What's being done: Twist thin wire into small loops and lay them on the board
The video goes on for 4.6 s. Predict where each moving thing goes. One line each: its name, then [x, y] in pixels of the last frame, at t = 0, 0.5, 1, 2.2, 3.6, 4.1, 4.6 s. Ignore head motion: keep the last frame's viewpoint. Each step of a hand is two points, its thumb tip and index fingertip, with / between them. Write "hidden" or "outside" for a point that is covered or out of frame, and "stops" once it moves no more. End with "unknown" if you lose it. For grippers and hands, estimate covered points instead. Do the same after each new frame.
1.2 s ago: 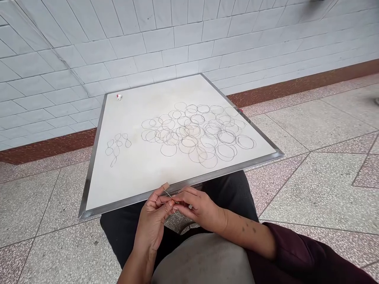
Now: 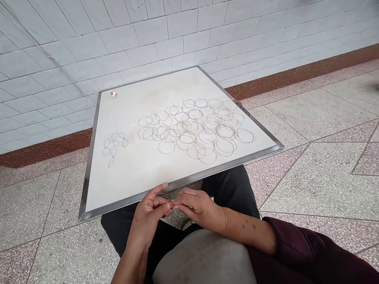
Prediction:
thin wire loop: [169, 200] [174, 196] [175, 194] [181, 188] [177, 180] [178, 181] [180, 184]
left hand: [173, 201]/[168, 185] [177, 195]/[174, 181] [179, 195]/[176, 180] [183, 185]/[180, 175] [181, 188]/[172, 178] stops
right hand: [177, 207]/[172, 209] [178, 200]/[175, 202] [179, 198]/[177, 201] [181, 188]/[181, 192] [184, 188]/[185, 189] [185, 189]/[184, 191] [184, 190]/[184, 192]

